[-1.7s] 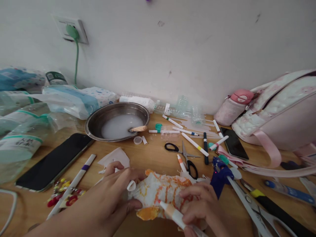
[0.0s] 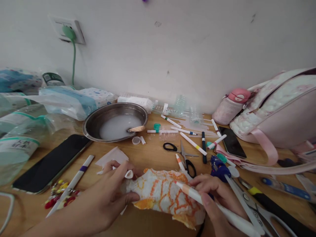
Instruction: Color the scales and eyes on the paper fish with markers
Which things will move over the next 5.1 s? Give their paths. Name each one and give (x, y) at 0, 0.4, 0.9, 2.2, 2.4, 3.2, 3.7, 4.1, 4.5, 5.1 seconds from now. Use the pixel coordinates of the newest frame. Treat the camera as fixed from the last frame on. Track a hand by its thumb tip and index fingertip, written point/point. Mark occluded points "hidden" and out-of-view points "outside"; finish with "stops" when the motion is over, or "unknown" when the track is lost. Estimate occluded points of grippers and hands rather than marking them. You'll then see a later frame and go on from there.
white marker with peach band: (216, 209) (214, 212) (214, 213) (213, 215) (214, 214) (213, 213) (215, 215) (220, 215) (219, 211) (217, 210)
right hand: (203, 189)/(199, 200) (201, 191)/(199, 202) (199, 193)/(197, 205) (199, 195)/(198, 207) (198, 196)/(197, 209) (197, 195)/(196, 208) (198, 197)/(198, 210) (202, 198)/(202, 211) (204, 192)/(203, 206) (205, 188)/(200, 202)

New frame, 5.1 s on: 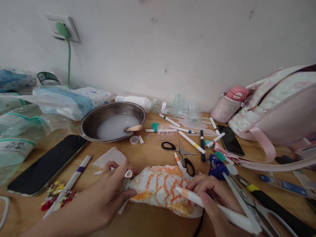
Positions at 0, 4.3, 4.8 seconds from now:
white marker with peach band: (215, 208) hidden (183, 214)
left hand: (131, 187)/(133, 177) (137, 187)/(130, 188) (139, 184)/(129, 186)

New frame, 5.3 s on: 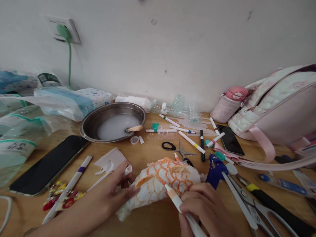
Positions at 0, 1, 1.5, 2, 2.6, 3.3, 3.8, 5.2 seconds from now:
white marker with peach band: (185, 213) (175, 215) (177, 213) (176, 219) (175, 216) (176, 217) (178, 217) (175, 216)
right hand: (185, 210)/(184, 218) (179, 214)/(175, 220) (178, 213)/(175, 216) (176, 215)/(176, 222) (179, 214)/(176, 220) (179, 213)/(177, 223) (179, 215)/(178, 224) (177, 213)/(174, 221)

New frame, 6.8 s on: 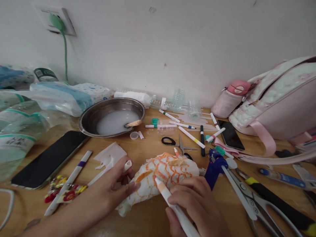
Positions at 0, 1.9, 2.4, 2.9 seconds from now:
white marker with peach band: (177, 209) (183, 207) (187, 208) (183, 211)
left hand: (140, 180)/(130, 180) (139, 171)/(127, 178) stops
right hand: (176, 200)/(173, 207) (182, 202)/(180, 206) (184, 196)/(180, 201) (183, 200)/(179, 206)

